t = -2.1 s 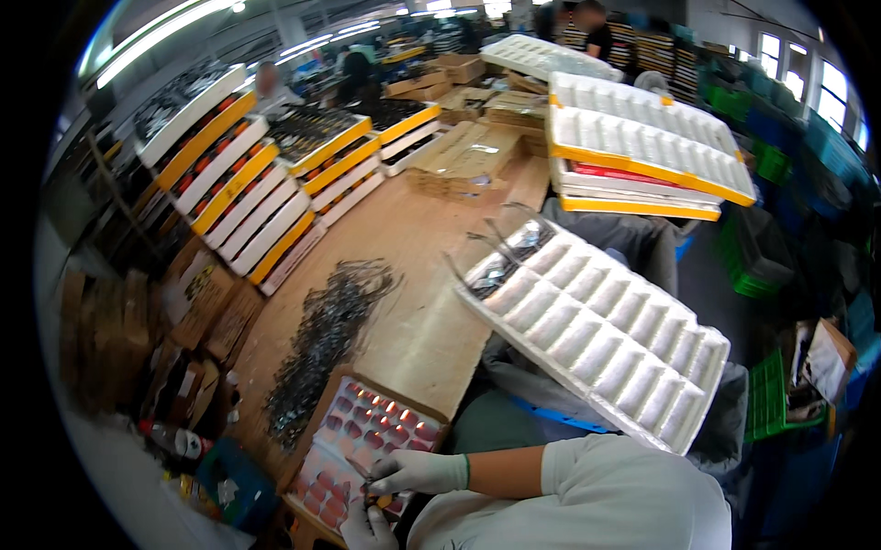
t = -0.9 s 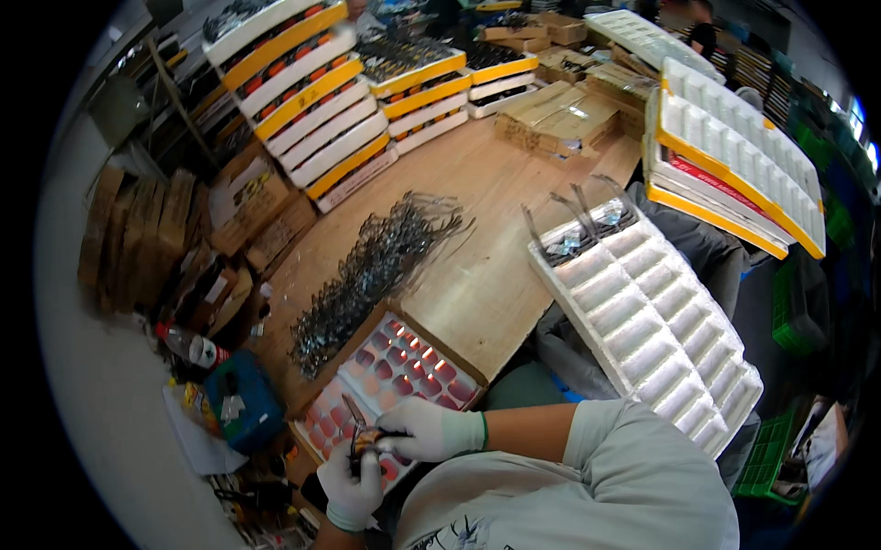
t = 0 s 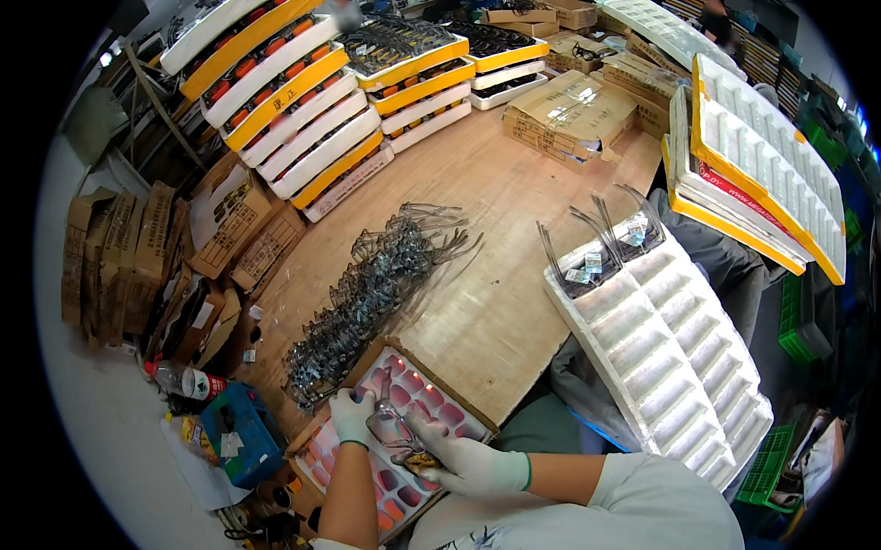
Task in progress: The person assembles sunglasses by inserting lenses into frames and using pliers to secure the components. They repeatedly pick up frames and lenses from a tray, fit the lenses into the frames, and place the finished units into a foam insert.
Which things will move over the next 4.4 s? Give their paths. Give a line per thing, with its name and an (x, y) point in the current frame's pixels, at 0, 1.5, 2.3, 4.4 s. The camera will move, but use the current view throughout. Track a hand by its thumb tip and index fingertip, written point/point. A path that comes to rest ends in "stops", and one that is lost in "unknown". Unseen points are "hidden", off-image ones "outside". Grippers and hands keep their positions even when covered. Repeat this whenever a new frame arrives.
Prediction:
gray-framed sunglasses: (401, 439) (407, 494) (423, 499) (505, 351)
orange mirrored lens: (363, 393) (411, 510) (415, 511) hidden
left hand: (369, 394)/(353, 396) (398, 519)/(414, 506) (418, 523)/(410, 509) (331, 495)/(332, 480)
right hand: (427, 473)/(411, 420) (433, 518)/(432, 512) (433, 520)/(430, 513) (417, 474)/(416, 464)

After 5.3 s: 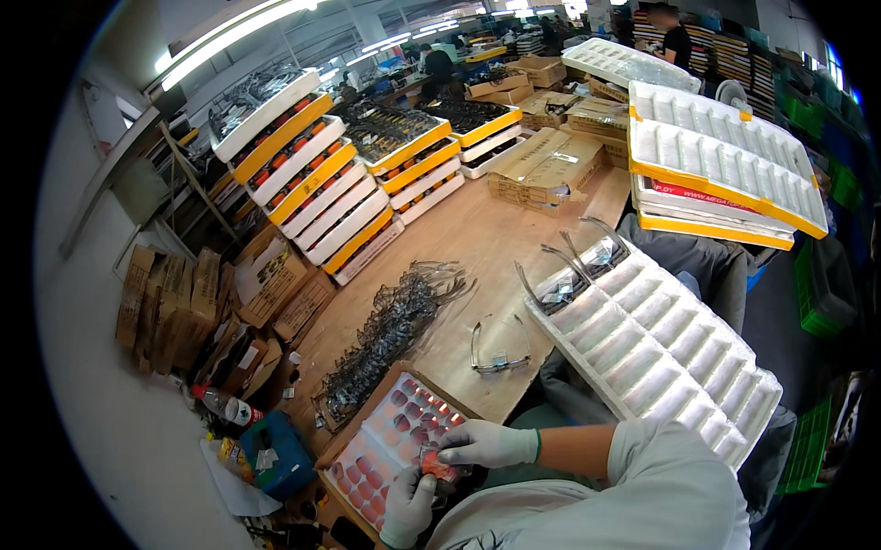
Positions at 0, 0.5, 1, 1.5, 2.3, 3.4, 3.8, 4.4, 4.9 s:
gray-framed sunglasses: (435, 474) (411, 478) (422, 486) (429, 483) (455, 453) (471, 432) (469, 456) (463, 475) (482, 466)
orange mirrored lens: (438, 465) (412, 477) (423, 486) (425, 482) (456, 449) (480, 441) (481, 466) (449, 494) (462, 487)
orange mirrored lens: hidden hidden hidden hidden hidden (426, 458) (432, 472) (439, 477) (452, 473)
left hand: (430, 475)/(439, 472) (407, 489)/(415, 486) (413, 493)/(423, 496) (423, 493)/(431, 488) (412, 420)/(414, 420) (412, 458)/(410, 454) (416, 473)/(414, 466) (425, 484)/(431, 472) (441, 489)/(440, 476)
right hand: (442, 457)/(443, 458) (424, 476)/(426, 474) (423, 480)/(417, 483) (432, 483)/(444, 483) (472, 450)/(468, 436) (477, 445)/(487, 387) (478, 466)/(455, 421) (448, 476)/(443, 481) (457, 473)/(457, 478)

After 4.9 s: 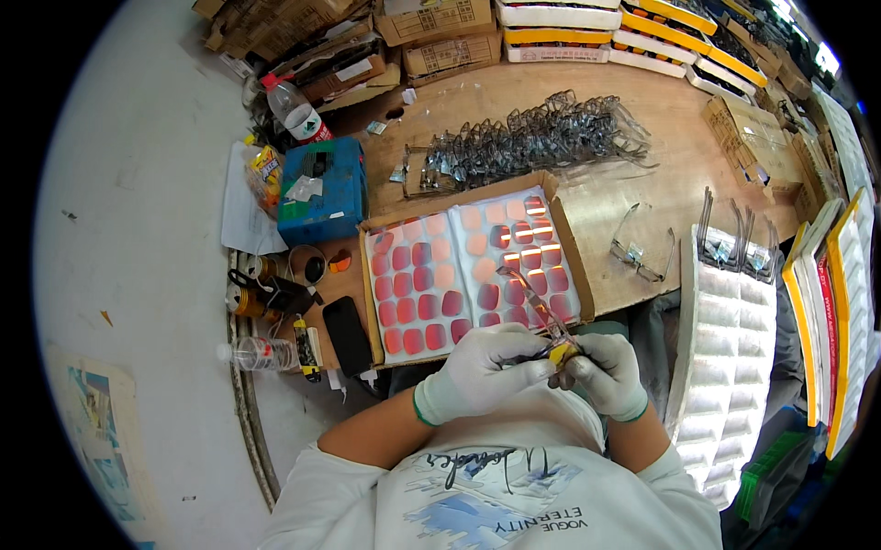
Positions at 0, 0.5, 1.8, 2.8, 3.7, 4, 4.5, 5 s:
gray-framed sunglasses: (559, 351) (527, 338) (640, 256) stops
gray-framed sunglasses: (420, 172) (420, 172) (370, 184) (420, 202) (445, 288) (418, 291) (354, 236) (356, 240)
orange mirrored lens: (562, 353) (538, 331) hidden hidden hidden hidden hidden hidden
orange mirrored lens: hidden hidden hidden (532, 330) (508, 321) (531, 294) (508, 188) (484, 175)
clear plastic temple sleeve: hidden hidden (390, 139) hidden (506, 251) (492, 268) (502, 170) (522, 118)
left hand: (539, 365)/(543, 347) (527, 339)/(528, 323) (389, 199)/(357, 168) (423, 193)/(426, 187) (443, 301)/(455, 288) (410, 299)/(417, 281) (348, 245)/(350, 235) (348, 242)/(354, 239)
right hand: (568, 359)/(556, 360) (555, 346)/(548, 325) (383, 252)/(390, 244) (538, 333)/(530, 317) (514, 317)/(507, 302) (537, 298)/(533, 287) (505, 194)/(504, 187) (494, 191)/(524, 122)

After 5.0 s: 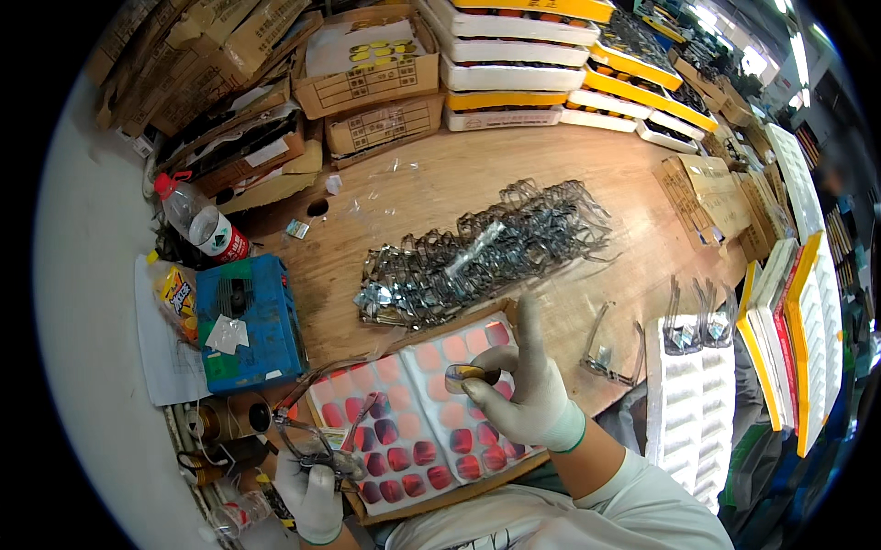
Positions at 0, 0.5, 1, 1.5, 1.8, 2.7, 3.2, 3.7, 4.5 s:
gray-framed sunglasses: (318, 448) (416, 493) (450, 525) (480, 509) (467, 496) (466, 500) (461, 507) (494, 517) (574, 459)
orange mirrored lens: (465, 374) (542, 452) (536, 464) (529, 476) (525, 484) (470, 502) (464, 508) (496, 519) (579, 466)
left hand: (314, 463)/(313, 439) (419, 515)/(416, 490) (453, 549)/(456, 524) (468, 522)/(472, 504) (470, 506)/(463, 483) (457, 522)/(462, 511) (448, 532)/(446, 519) (481, 535)/(481, 533) (546, 401)/(533, 401)
right hand: (476, 384)/(514, 299) (524, 463)/(524, 457) (508, 457)/(509, 444) (511, 482)/(507, 476) (530, 489)/(531, 469) (487, 501)/(484, 480) (474, 509)/(480, 507) (508, 524)/(517, 514) (589, 471)/(591, 452)

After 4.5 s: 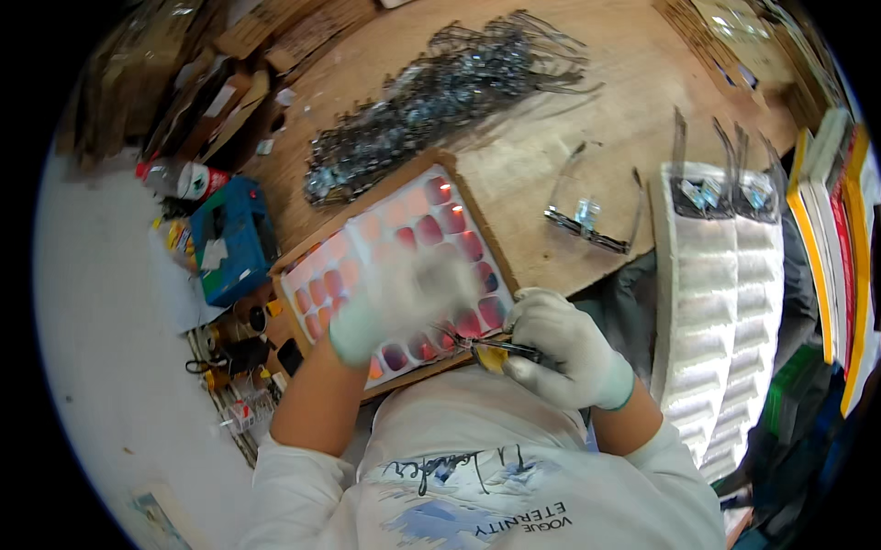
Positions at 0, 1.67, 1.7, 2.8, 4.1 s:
gray-framed sunglasses: (485, 346) (429, 390) (430, 390) (383, 416) (597, 216)
orange mirrored lens: (491, 357) (435, 423) (438, 422) hidden hidden
orange mirrored lens: hidden (426, 395) (427, 394) (390, 422) hidden
left hand: (461, 265)/(456, 265) (405, 408)/(415, 380) (406, 406)/(415, 379) (383, 438)/(380, 419) (432, 373)/(427, 354)
right hand: (508, 368)/(513, 341) (450, 406)/(431, 400) (450, 404)/(431, 399) (408, 432)/(402, 420) (588, 242)/(590, 210)

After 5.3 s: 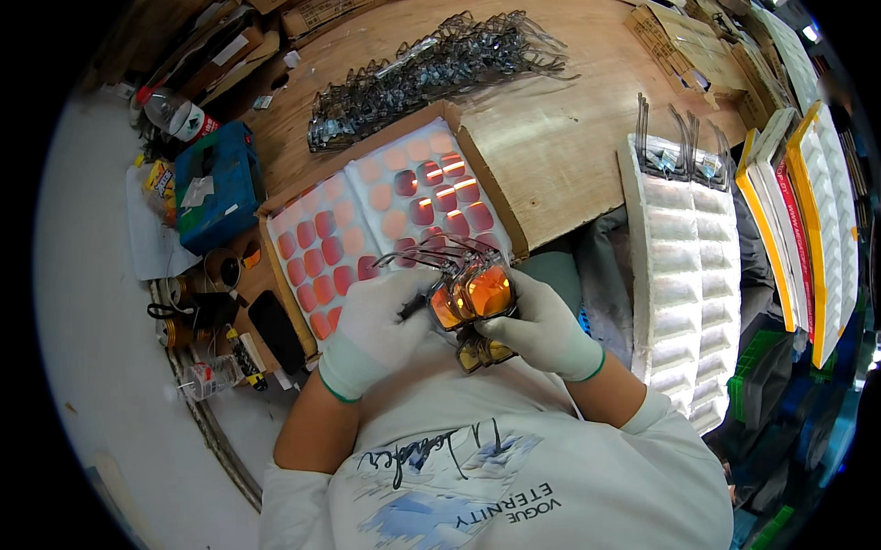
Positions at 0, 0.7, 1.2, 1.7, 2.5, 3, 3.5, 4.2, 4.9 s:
gray-framed sunglasses: (454, 311) (463, 332) (499, 316) (662, 237) (653, 199) (666, 200) (658, 188) (666, 196) (666, 196)
gray-framed sunglasses: (468, 309) (477, 332) (513, 318) (666, 234) (655, 195) (668, 197) (661, 185) (668, 192) (668, 192)
gray-framed sunglasses: (486, 307) (493, 329) (529, 316) (670, 230) (657, 191) (671, 194) (664, 183) (671, 189) (671, 189)
orange mirrored lens: (489, 291) (499, 309) (529, 295) hidden hidden hidden hidden hidden hidden
left hand: (432, 309)/(440, 280) (450, 331)/(451, 311) (462, 322)/(476, 293) (470, 280)/(467, 257) (491, 293)/(486, 274) (481, 316)/(475, 294) (482, 327)/(476, 307) (444, 331)/(447, 314) (427, 332)/(429, 318)
right hand: (484, 326)/(469, 284) (490, 359)/(452, 327) (512, 334)/(484, 313) (651, 255)/(649, 232) (656, 218)/(647, 192) (678, 240)/(689, 212) (640, 182)/(690, 180) (629, 281)/(645, 271) (624, 274)/(638, 269)

